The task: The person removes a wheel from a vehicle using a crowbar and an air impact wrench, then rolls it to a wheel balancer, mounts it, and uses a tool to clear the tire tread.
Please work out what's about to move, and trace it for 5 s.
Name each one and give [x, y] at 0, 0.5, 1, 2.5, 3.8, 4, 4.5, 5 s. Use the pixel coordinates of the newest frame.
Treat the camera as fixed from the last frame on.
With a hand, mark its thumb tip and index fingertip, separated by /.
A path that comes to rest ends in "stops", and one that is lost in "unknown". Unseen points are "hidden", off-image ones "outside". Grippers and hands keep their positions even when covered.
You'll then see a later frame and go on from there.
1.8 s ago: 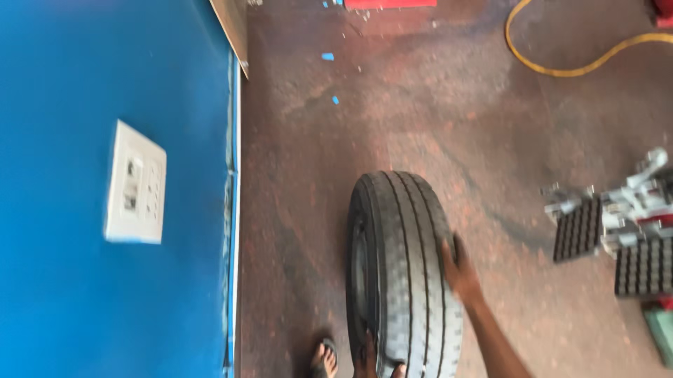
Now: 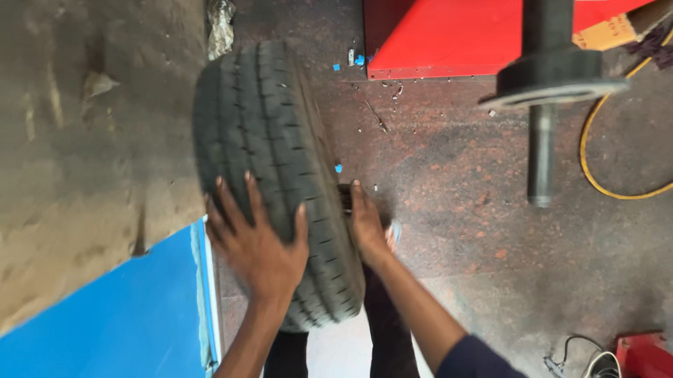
car wheel with tire: [279, 184] [257, 121] [242, 73] [340, 61] [488, 293] [500, 307] [468, 298] [411, 252]
thin metal pick tool: [376, 116] [378, 120] [377, 87] hidden hidden hidden hidden hidden
right hand: [356, 184]/[350, 186] [380, 139]/[386, 130] [364, 111]/[365, 112] [409, 57]/[441, 43] [471, 323]/[458, 334] [490, 356]/[471, 345] [428, 347]/[411, 326] [396, 318]/[390, 282]

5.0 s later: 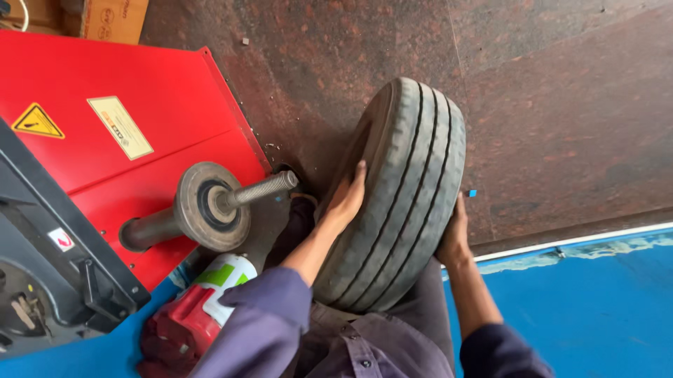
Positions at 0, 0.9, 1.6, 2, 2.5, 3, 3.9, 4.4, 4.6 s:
car wheel with tire: [389, 194] [379, 204] [360, 181] [278, 170] [264, 154] [243, 178] [218, 208] [216, 203] [216, 203]
left hand: [360, 167]/[349, 172] [333, 180]/[344, 188] [245, 249]/[287, 239] [192, 260]/[229, 235] [193, 241]/[220, 222] [106, 300]/[148, 266] outside/[75, 333] outside outside
right hand: [459, 195]/[427, 191] [427, 196]/[402, 196] [414, 284]/[379, 252] [322, 210]/[295, 208] [275, 211]/[272, 192] [219, 223]/[235, 209] [189, 224]/[222, 202] outside outside

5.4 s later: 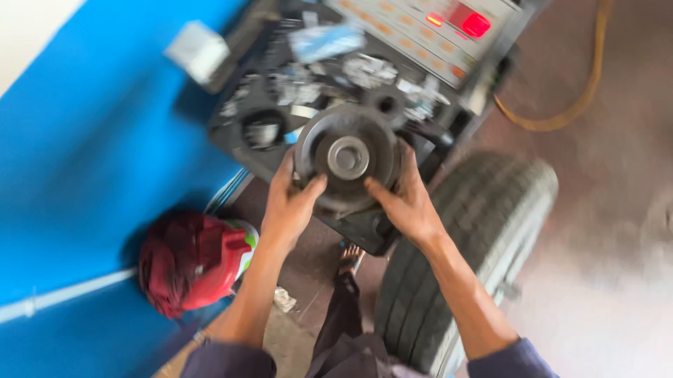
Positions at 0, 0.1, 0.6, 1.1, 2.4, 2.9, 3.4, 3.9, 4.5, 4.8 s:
car wheel with tire: [463, 262] [463, 262] [463, 262] [463, 262] [485, 284] [472, 279] [453, 250] hidden hidden hidden
large metal centering cone: [347, 158] [393, 193] [565, 324] [517, 300] [512, 292] stops
black two-handled wing nut: [386, 105] [386, 105] [386, 105] [386, 105] [386, 105] [390, 131] [594, 325] [514, 296] [496, 294] [530, 303]
left hand: [323, 180]/[306, 146] [366, 201]/[351, 166] [571, 318]/[559, 299] [529, 289]/[520, 278] [460, 213]/[437, 194] [444, 215]/[413, 207] [443, 199]/[397, 198] unknown
right hand: [371, 174]/[400, 131] [418, 211]/[447, 174] [539, 344]/[549, 338] [501, 315]/[500, 319] [546, 219]/[545, 209] [415, 165]/[420, 115] [559, 336]/[572, 342] [483, 307]/[485, 307] [462, 306]/[471, 300] [479, 315]/[477, 314]

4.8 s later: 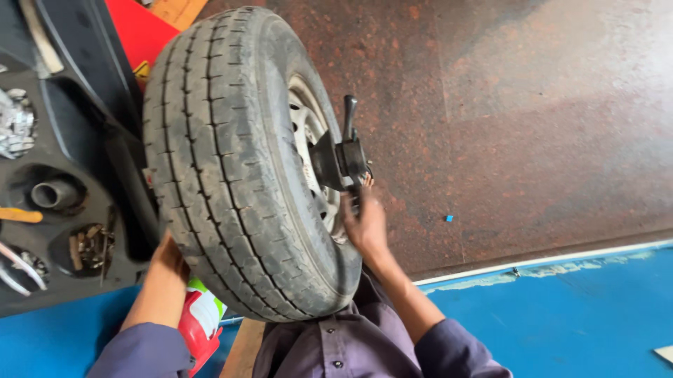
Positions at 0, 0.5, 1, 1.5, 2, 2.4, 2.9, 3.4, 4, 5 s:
right hand: [345, 198]/[353, 193] [318, 192]/[319, 194] [327, 186]/[348, 180] [356, 186]/[372, 173] [350, 187]/[358, 169] [342, 189]/[366, 167] [322, 173]/[313, 179] [333, 193]/[319, 194] [317, 192]/[315, 195] [337, 138]/[340, 139]

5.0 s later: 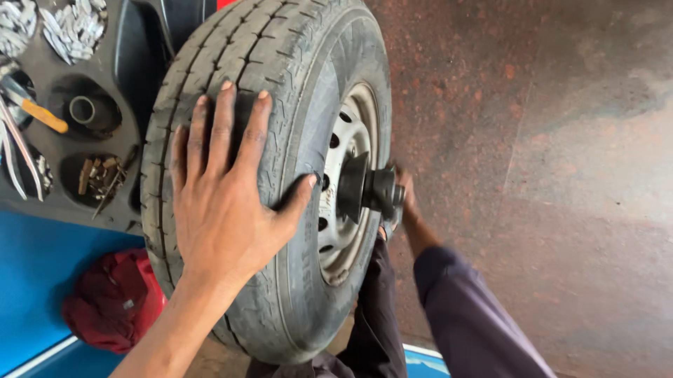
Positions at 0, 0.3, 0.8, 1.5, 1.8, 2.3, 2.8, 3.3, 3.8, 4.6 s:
car wheel with tire: [268, 178] [262, 180] [271, 151] [257, 163] [249, 185] [250, 181] [248, 164] [241, 157] [249, 151] [254, 175]
black two-handled wing nut: [383, 190] [381, 185] [378, 180] [374, 175] [378, 186] [378, 184] [380, 189] [369, 187] stops
left hand: [308, 181]/[260, 97] [321, 189]/[278, 96] [320, 180]/[298, 102] [309, 181]/[280, 104] [308, 166]/[248, 73] [295, 196]/[238, 109] [286, 243]/[228, 187] [297, 144]/[216, 50] [288, 182]/[228, 105] [318, 102]/[267, 11]
right hand: [377, 166]/[380, 168] [381, 212]/[393, 231] [383, 207]/[385, 215] [391, 149]/[398, 167] [385, 209]/[386, 216] [382, 201]/[384, 211] [388, 158]/[393, 168] [387, 129]/[393, 146] [382, 196]/[384, 195] [386, 227]/[396, 213]

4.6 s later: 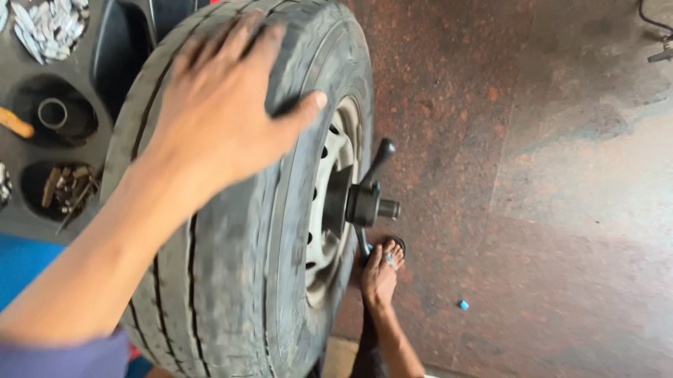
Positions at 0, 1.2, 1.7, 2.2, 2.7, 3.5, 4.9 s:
car wheel with tire: [240, 189] [234, 179] [237, 215] [219, 149] [223, 177] [230, 176] [208, 137]
left hand: [315, 111]/[263, 10] [265, 345]/[222, 319] [290, 180]/[247, 116] [283, 221]/[232, 143] [248, 326]/[207, 279] [264, 333]/[215, 290] [282, 119]/[237, 64]
right hand: [376, 246]/[387, 232] [376, 116]/[379, 135] [369, 152]/[373, 165] [383, 114]/[378, 139] [389, 107]/[387, 129] [378, 108]/[372, 131] [372, 118]/[368, 144]

